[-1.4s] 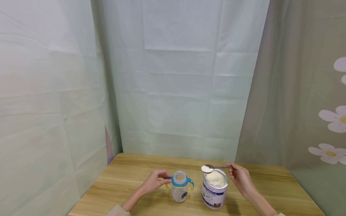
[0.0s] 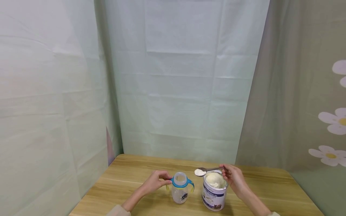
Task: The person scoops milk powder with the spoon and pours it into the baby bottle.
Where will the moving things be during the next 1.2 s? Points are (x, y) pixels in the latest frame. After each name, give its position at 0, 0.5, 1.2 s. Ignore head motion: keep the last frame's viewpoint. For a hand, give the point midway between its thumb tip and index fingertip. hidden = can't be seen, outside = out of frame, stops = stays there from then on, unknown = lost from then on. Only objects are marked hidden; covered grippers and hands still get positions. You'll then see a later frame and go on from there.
right hand: (216, 166) (212, 167) (208, 166)

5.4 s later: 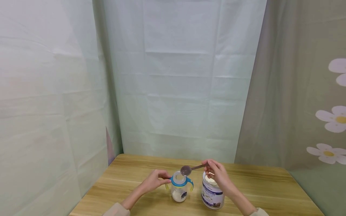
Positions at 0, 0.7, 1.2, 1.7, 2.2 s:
metal spoon: (196, 167) (201, 166) (205, 166) (210, 168) (212, 169)
right hand: (199, 162) (205, 162) (211, 161) (216, 161) (218, 162)

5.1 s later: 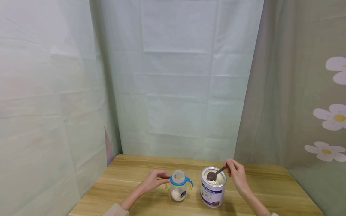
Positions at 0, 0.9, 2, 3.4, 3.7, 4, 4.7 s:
right hand: (221, 163) (219, 167) (224, 168) (229, 171) (229, 169) stops

